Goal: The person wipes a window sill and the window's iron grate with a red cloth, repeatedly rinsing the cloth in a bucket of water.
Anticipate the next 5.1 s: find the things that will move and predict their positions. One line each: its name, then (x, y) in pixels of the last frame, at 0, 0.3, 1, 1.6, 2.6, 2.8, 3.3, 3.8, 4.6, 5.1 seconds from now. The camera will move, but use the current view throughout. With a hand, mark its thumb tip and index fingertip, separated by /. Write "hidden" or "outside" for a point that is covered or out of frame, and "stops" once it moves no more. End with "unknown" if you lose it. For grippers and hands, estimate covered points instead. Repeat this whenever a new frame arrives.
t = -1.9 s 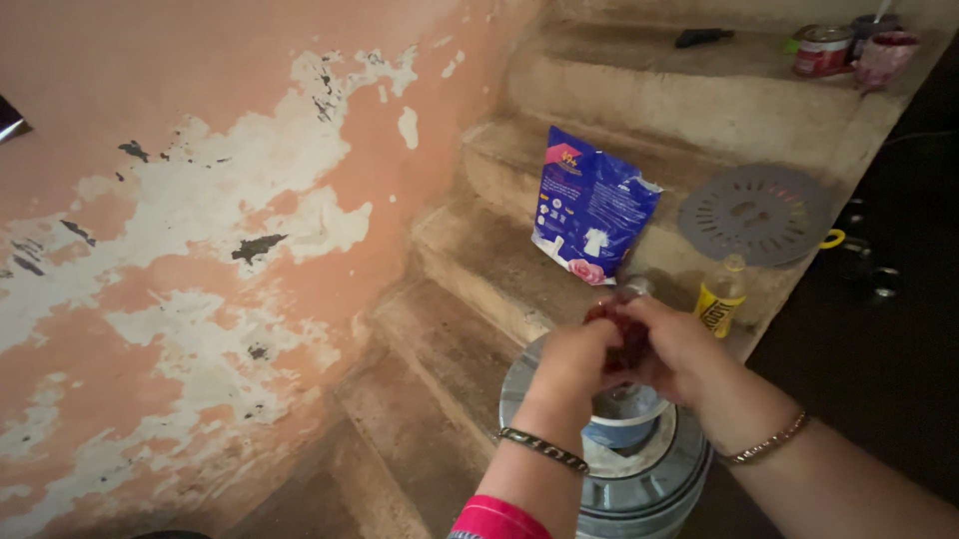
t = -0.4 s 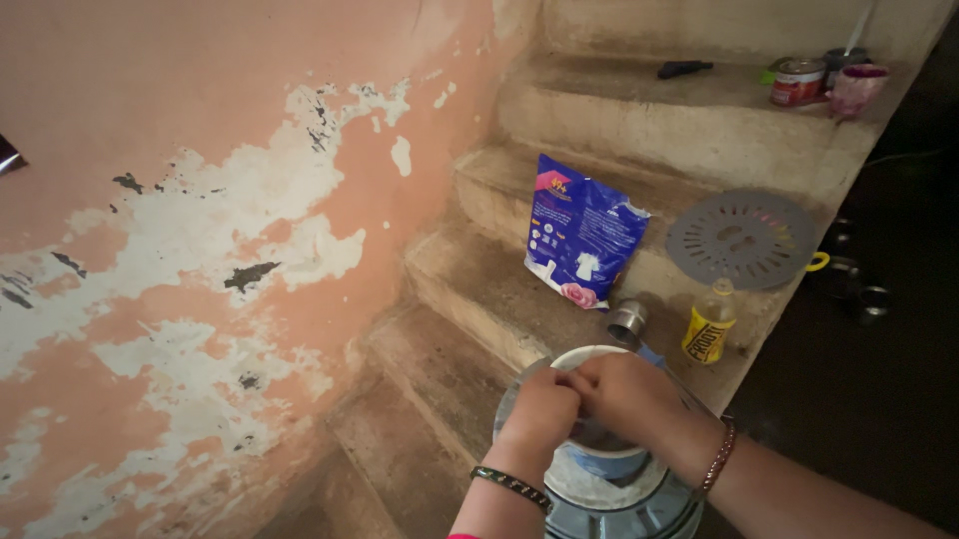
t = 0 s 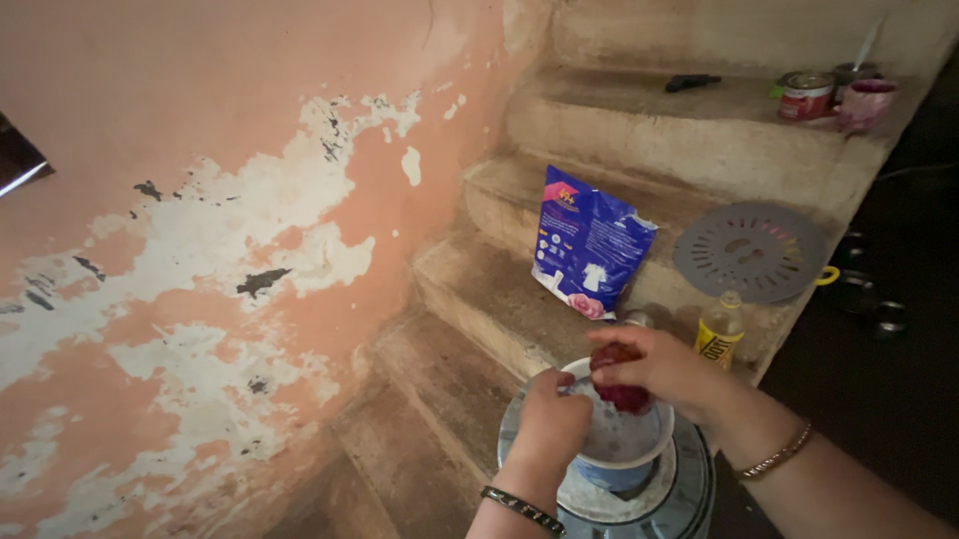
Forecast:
red cloth: (619, 377) (628, 379) (585, 364) outside outside outside outside outside outside outside
left hand: (579, 401)/(571, 377) (578, 402)/(575, 380) (563, 388)/(542, 391) outside unknown
right hand: (602, 377)/(587, 347) (600, 368)/(590, 361) (578, 381)/(563, 352) outside outside outside outside outside outside outside

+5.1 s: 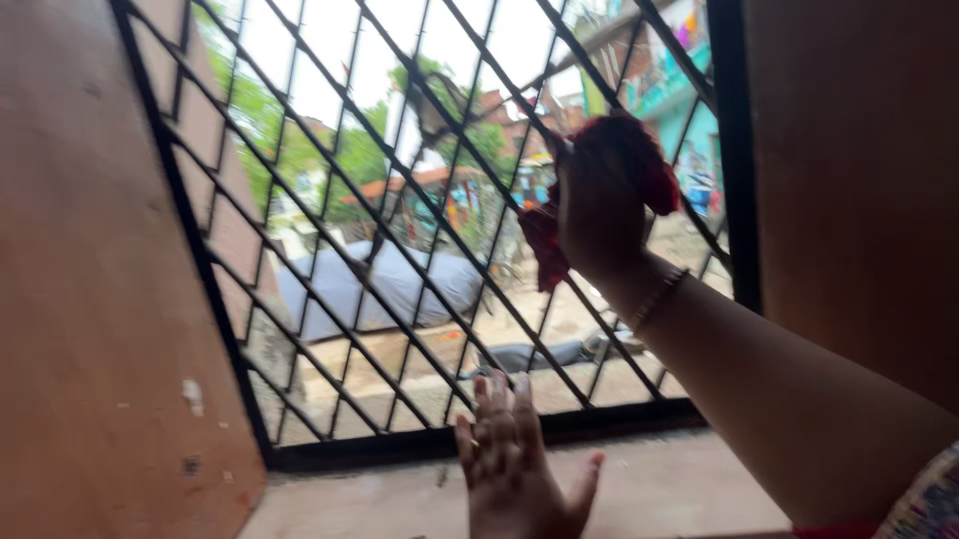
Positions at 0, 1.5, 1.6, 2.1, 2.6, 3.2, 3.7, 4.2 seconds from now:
red cloth: (607, 183) (598, 250) (588, 289) (589, 303) (583, 287) (580, 307) (591, 349) (609, 363)
left hand: (593, 455)/(511, 374) (526, 330)/(475, 282) (526, 330)/(475, 281) (522, 328)/(474, 278) (520, 328)/(472, 277) (508, 337)/(477, 282) (502, 338)/(478, 280) (521, 325)/(483, 287)
right hand: (563, 172)/(557, 143) (589, 249)/(594, 225) (551, 305)/(571, 259) (550, 306)/(560, 267) (560, 321)/(547, 283) (533, 352)/(522, 303) (546, 345)/(556, 317) (545, 380)/(553, 357)

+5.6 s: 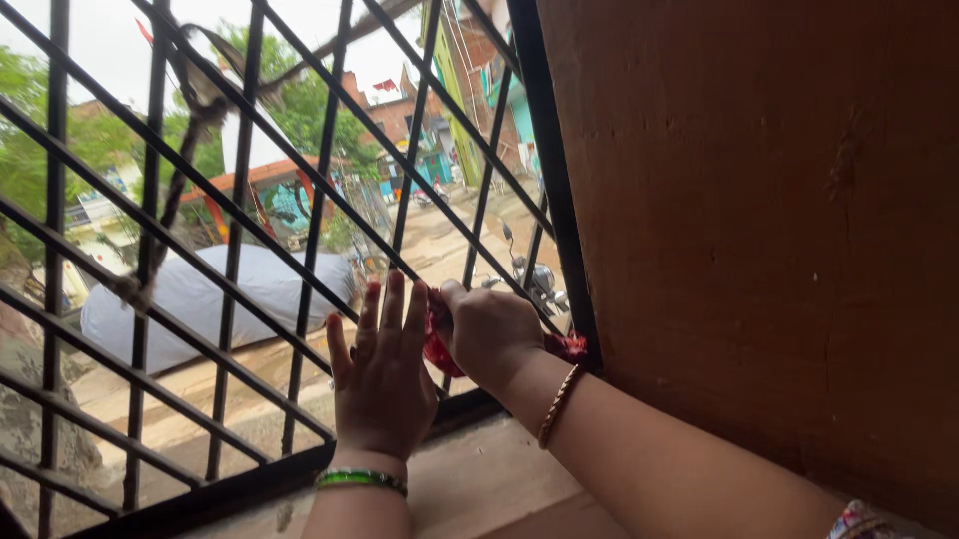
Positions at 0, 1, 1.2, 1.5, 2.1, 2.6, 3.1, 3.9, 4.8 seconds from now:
red cloth: (465, 332) (444, 318) (466, 358) (455, 349) (470, 381) (450, 345) (473, 367) (484, 253) (518, 316)
right hand: (435, 309)/(453, 305) (436, 308)/(436, 273) (455, 357)/(466, 289) (444, 330)/(454, 294) (463, 382)/(450, 364) (440, 334)/(447, 320) (488, 355)/(491, 346) (446, 309)/(484, 192) (519, 316)/(524, 311)

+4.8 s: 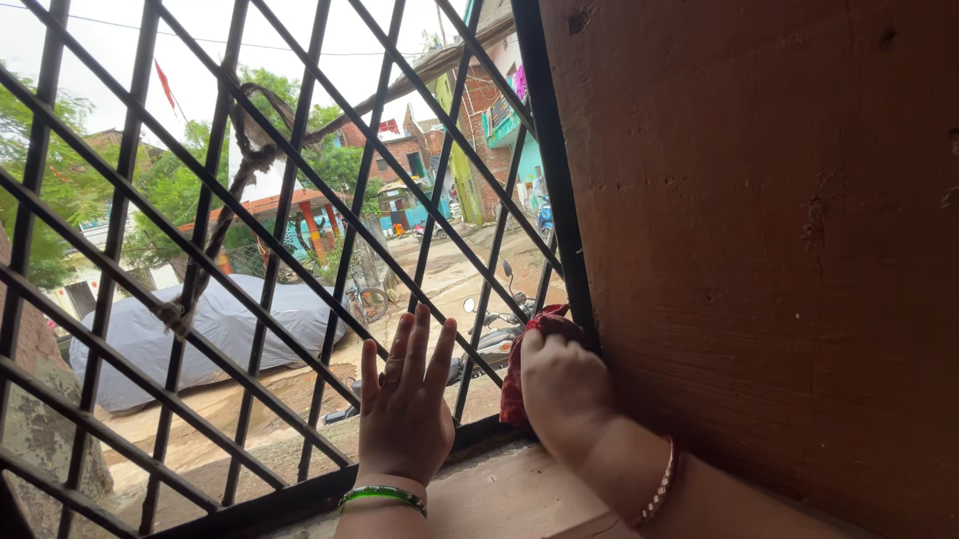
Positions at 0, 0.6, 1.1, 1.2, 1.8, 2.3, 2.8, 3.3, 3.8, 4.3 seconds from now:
red cloth: (536, 356) (487, 365) (362, 206) (380, 218) (382, 323) (381, 323) (390, 347) (384, 370) (311, 351) (321, 309)
left hand: (427, 389)/(451, 323) (418, 381)/(377, 314) (365, 379)/(284, 341) (353, 382)/(270, 349) (331, 377)/(291, 367) (357, 371)/(328, 370) (367, 328)/(366, 316) (335, 343)/(356, 359) (345, 328)/(264, 321) (338, 295)/(269, 289)
right hand: (537, 357)/(542, 352) (487, 342)/(480, 326) (341, 227)/(336, 194) (353, 237)/(336, 215) (354, 345)/(363, 317) (364, 331)/(364, 319) (490, 234)/(482, 234) (410, 263)/(439, 210) (409, 266)/(441, 217) (405, 264)/(440, 220)

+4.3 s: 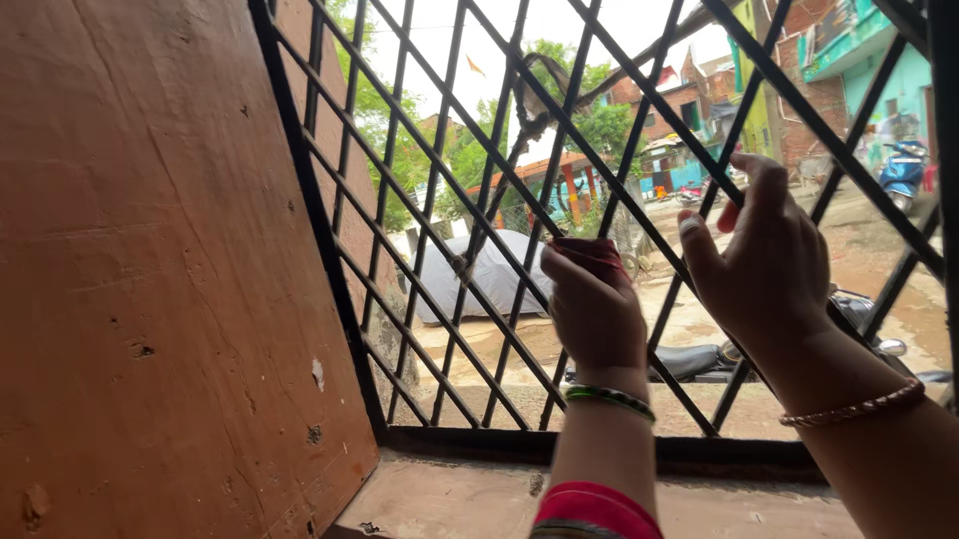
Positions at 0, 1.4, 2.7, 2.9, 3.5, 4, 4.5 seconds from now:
red cloth: (590, 264) (507, 295) (498, 350) (503, 369) (535, 367) (566, 425) (518, 435)
left hand: (607, 251)/(546, 241) (516, 285)/(451, 265) (539, 346)/(450, 326) (541, 362)/(468, 338) (555, 369)/(510, 349) (647, 444)/(561, 412) (495, 424)/(507, 415)
right hand: (687, 223)/(742, 168) (599, 276)/(604, 189) (587, 269)/(620, 188) (592, 267)/(627, 196) (599, 263)/(633, 187) stops

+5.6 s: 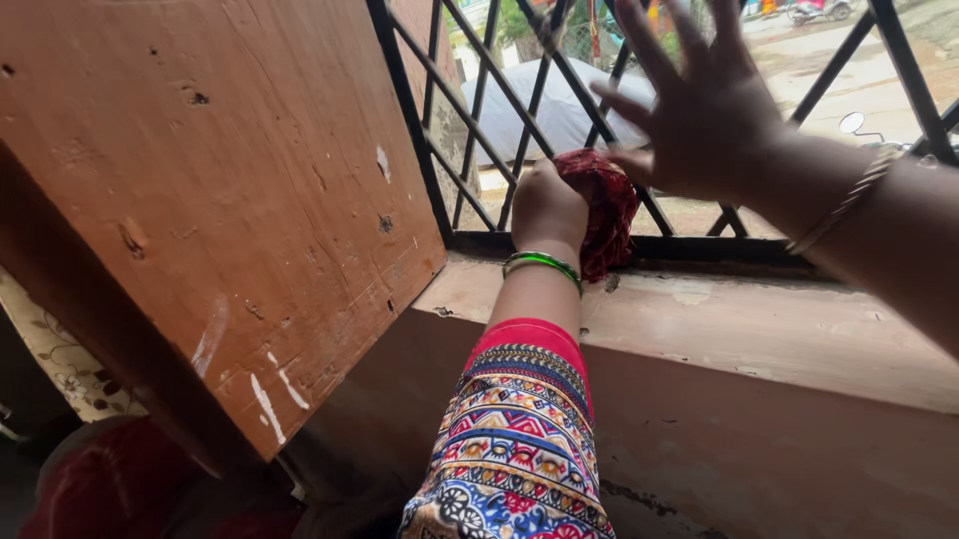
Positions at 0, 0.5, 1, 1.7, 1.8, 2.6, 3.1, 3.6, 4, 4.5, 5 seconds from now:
red cloth: (596, 207) (574, 215) (521, 174) (534, 209) (534, 210) (474, 203) (479, 161) (465, 163) (487, 152) (491, 109) (487, 137)
left hand: (572, 178)/(556, 176) (540, 171)/(547, 174) (530, 166)/(493, 155) (534, 163)/(532, 154) (531, 173)/(528, 164) (412, 177)/(456, 167) (507, 126)/(486, 137) (488, 132)/(460, 131) (447, 117)/(415, 84) (509, 63)/(441, 41) (492, 44)/(486, 65)
right hand: (608, 161)/(595, 68) (609, 162)/(600, 82) (621, 161)/(609, 84) (622, 157)/(614, 80) (619, 160)/(611, 80) (615, 163)/(603, 85) (612, 166)/(597, 87) (602, 165)/(587, 97) (604, 161)/(590, 91) (610, 161)/(593, 91) (616, 166)/(601, 96)

